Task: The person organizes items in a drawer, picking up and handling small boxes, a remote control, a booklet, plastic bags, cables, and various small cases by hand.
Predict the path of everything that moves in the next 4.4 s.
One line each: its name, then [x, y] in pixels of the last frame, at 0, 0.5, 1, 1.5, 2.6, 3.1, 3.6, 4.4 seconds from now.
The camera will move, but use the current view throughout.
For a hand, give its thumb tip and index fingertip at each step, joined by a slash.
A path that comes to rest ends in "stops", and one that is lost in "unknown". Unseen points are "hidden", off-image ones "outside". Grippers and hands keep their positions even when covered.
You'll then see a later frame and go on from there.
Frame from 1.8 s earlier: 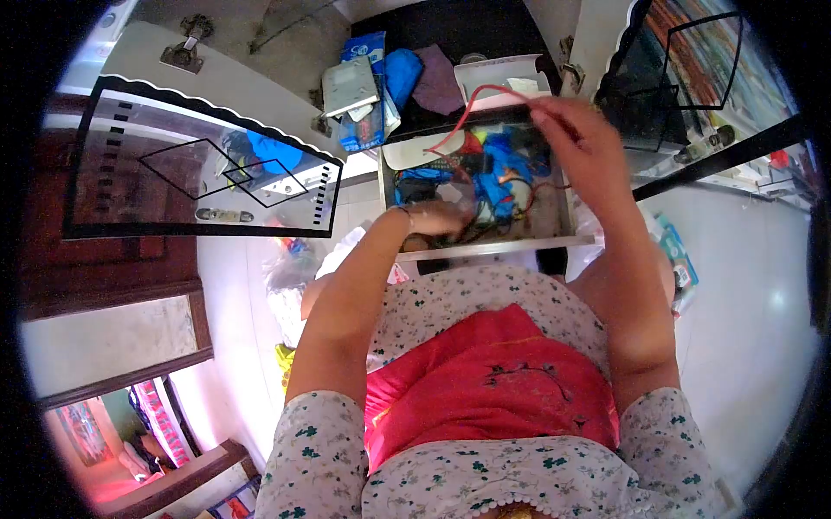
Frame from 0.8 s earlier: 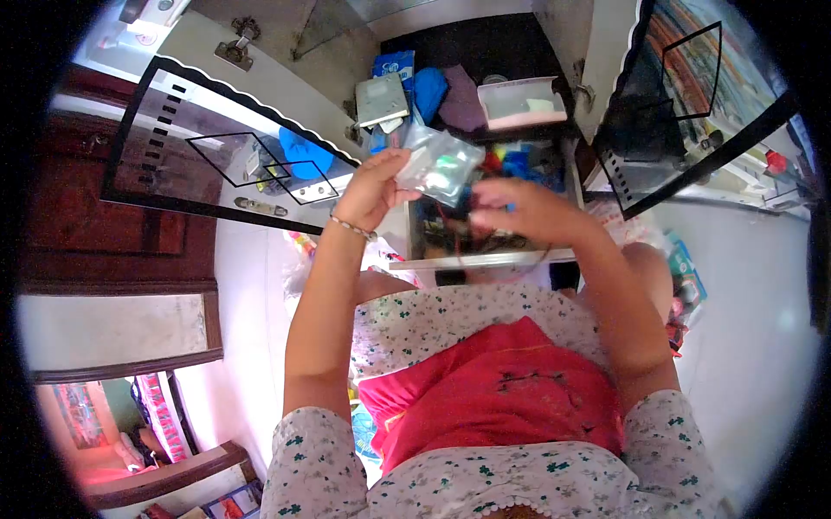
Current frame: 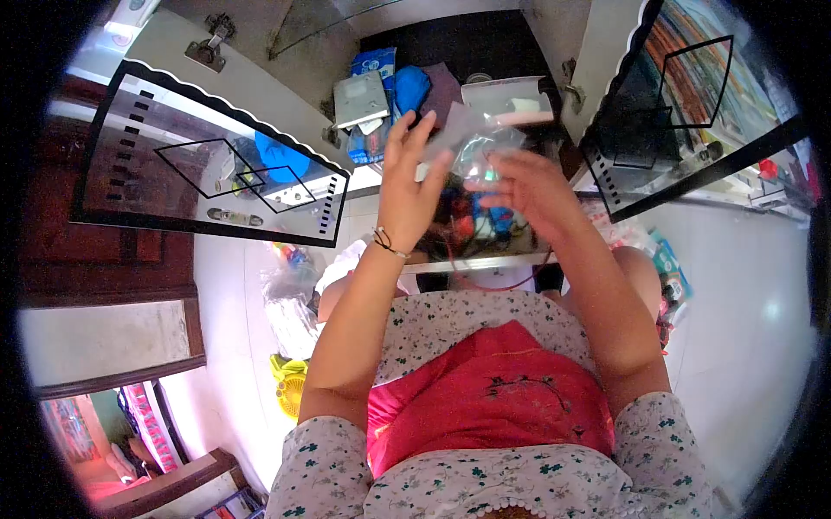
small clear plastic bag: [474, 145] [417, 131] [420, 136] [487, 154] [494, 162] [490, 189] [498, 93] [504, 109]
left hand: [452, 162]/[432, 121] [381, 141]/[389, 134] [383, 144]/[393, 137] [475, 186]/[482, 170] [487, 192]/[493, 157] [481, 184]/[479, 167] [481, 92]/[480, 84] [495, 124]/[494, 107]
right hand: [500, 158]/[486, 156] [497, 156]/[485, 154] [501, 157]/[485, 154] [486, 171]/[475, 169] [510, 152]/[494, 152] [502, 171]/[500, 161] [507, 184]/[504, 162] [506, 172]/[505, 159]

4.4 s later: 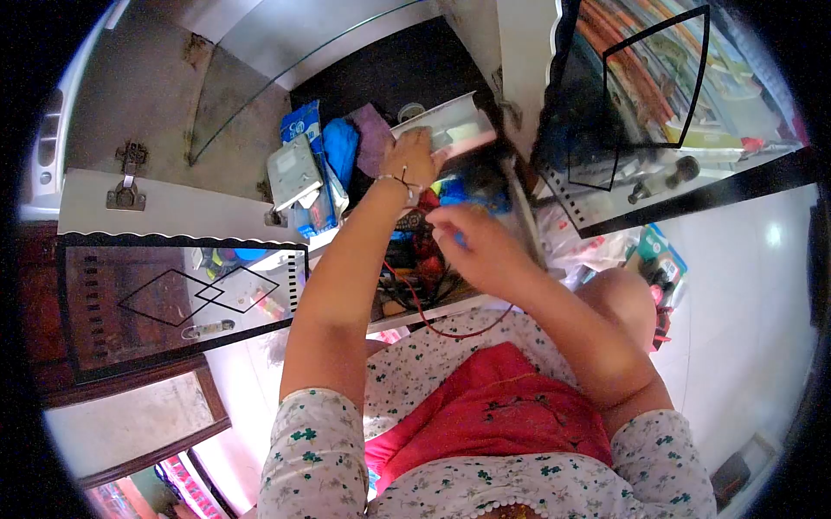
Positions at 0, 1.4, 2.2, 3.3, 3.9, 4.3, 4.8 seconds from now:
red cable: [435, 330] [435, 330] [351, 166] [315, 112] [272, 161] [306, 177] [325, 103]
black set-top box: hidden [394, 265] [331, 274] [236, 223] [266, 179] [329, 206] [339, 239]
black cable with colored plugs: hidden hidden [323, 310] [278, 193] [294, 164] [268, 181] [260, 229]
left hand: [436, 157]/[431, 137] [396, 289]/[411, 271] [323, 202]/[324, 191] [215, 148]/[219, 148] [240, 146]/[232, 153] [257, 157]/[249, 154] [249, 159]/[253, 154]
right hand: [440, 236]/[437, 220] [457, 190]/[445, 181] [470, 174]/[457, 167] [460, 181]/[450, 173] [450, 189]/[439, 182] [446, 191]/[435, 186] [444, 195]/[431, 188]

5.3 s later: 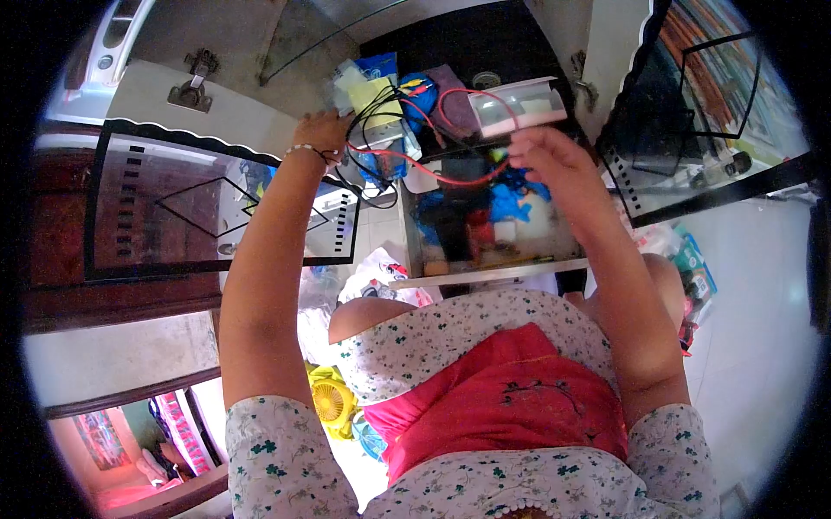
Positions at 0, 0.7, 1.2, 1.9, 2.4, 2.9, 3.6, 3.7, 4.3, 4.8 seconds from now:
red cable: [441, 179] [459, 182] [357, 176] stops
clear bag with white square item: [345, 86] [348, 79] [343, 77] [409, 158] [405, 190] [408, 160] [408, 164] [407, 172] [446, 198] [446, 175]
black set-top box: [464, 182] [475, 203] stops
left hand: [335, 140]/[346, 124] [356, 114]/[357, 106] [348, 109]/[345, 101] [321, 138]/[330, 130] [356, 178]/[361, 174] [352, 187]/[359, 181] [386, 180]/[393, 160] [418, 181]/[420, 167] [458, 204]/[444, 186] [421, 183]/[465, 174]
right hand: [528, 150]/[515, 143] [546, 138]/[542, 127] [478, 193]/[478, 186] [518, 180]/[487, 152] [472, 249]/[458, 177] [486, 186]/[467, 178] [490, 183]/[475, 172] [486, 188]/[471, 177] [468, 205]/[458, 181] [496, 175]/[489, 185]

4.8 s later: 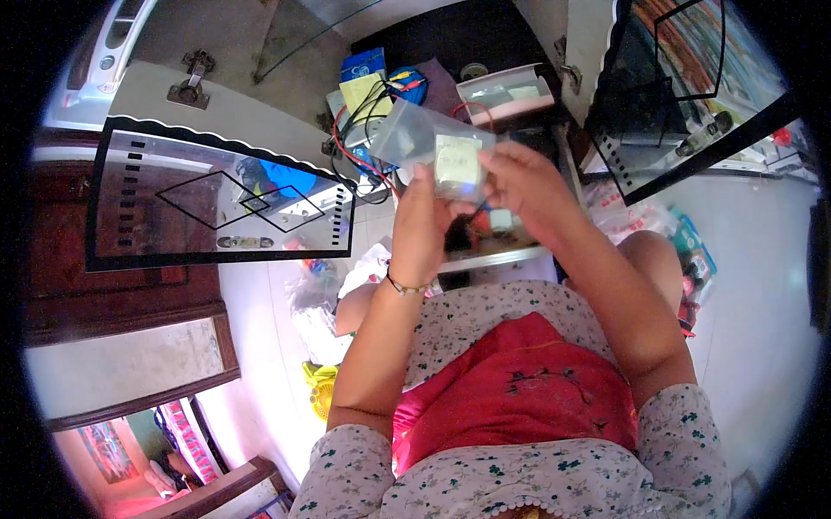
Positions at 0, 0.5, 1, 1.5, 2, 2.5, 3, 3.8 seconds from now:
clear bag with white square item: [439, 153] [454, 170] [463, 172] [467, 177] [478, 191] [487, 170] [520, 81] [524, 78]
left hand: [415, 162]/[457, 154] [409, 165]/[438, 158] [440, 178]/[446, 200] [439, 179]/[446, 198] [450, 190]/[455, 176] [459, 180]/[455, 171] [497, 86]/[492, 81] [512, 90]/[513, 79]
right hand: [487, 154]/[482, 165] [486, 170]/[467, 164] [473, 176]/[462, 178] [484, 176]/[467, 176] [489, 171]/[474, 168] [499, 156]/[483, 163] [542, 150]/[542, 129] [540, 140]/[534, 137]

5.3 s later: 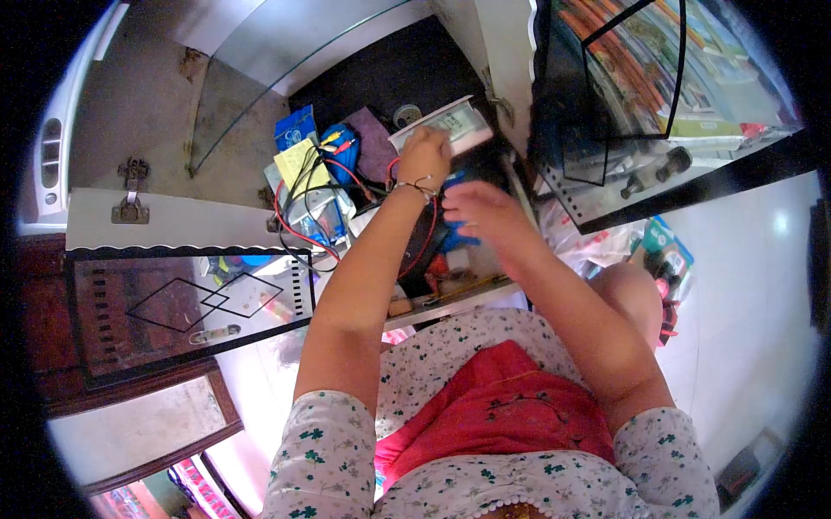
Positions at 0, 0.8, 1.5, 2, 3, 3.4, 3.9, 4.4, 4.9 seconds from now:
red cable: [426, 244] [426, 244] [426, 244] [426, 244] [338, 251] [304, 305] stops
black set-top box: [426, 236] [426, 236] [418, 243] [443, 259] hidden hidden hidden hidden hidden
black cable with colored plugs: [312, 166] [312, 166] [312, 166] [312, 166] [385, 260] [390, 274] hidden hidden hidden
rimless eyeglasses: hidden hidden hidden hidden hidden hidden [347, 283] [394, 328] [387, 254]
yellow paper: [303, 166] [303, 166] [303, 166] [303, 166] [348, 275] [393, 294] stops
blue packet: [309, 182] [309, 182] [309, 182] [309, 182] [360, 201] [305, 404] stops
left hand: [443, 144]/[449, 130] [435, 161]/[436, 149] [390, 223]/[392, 211] [408, 239]/[421, 220] [445, 279]/[448, 262] [446, 268]/[445, 255] [346, 284]/[368, 268] [388, 319]/[406, 310] [339, 285]/[359, 266]
right hand: [457, 201]/[449, 195] [462, 193]/[452, 191] [499, 153]/[486, 147] [502, 154]/[487, 150] [496, 166]/[479, 161] [480, 172]/[465, 169] [428, 208]/[419, 198] [419, 308]/[410, 294] [443, 242]/[434, 236]

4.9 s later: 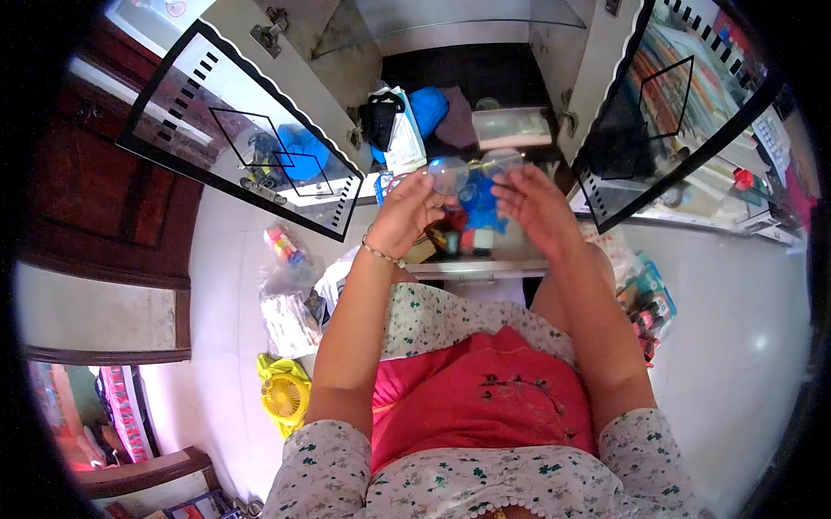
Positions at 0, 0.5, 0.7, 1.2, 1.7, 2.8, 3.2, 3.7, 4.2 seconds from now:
rimless eyeglasses: [475, 169] [469, 173] [469, 176] [470, 178] [466, 171] [466, 178] [471, 203] stops
left hand: [427, 178]/[443, 175] [416, 174]/[432, 167] [415, 174]/[432, 169] [413, 174]/[432, 174] [409, 173]/[417, 192] [412, 176]/[420, 185] [433, 187]/[444, 188] stops
right hand: [521, 174]/[513, 170] [522, 174]/[511, 175] [526, 171]/[511, 172] [524, 172]/[509, 168] [526, 172]/[515, 184] [525, 171]/[510, 184] [509, 182]/[494, 192] stops

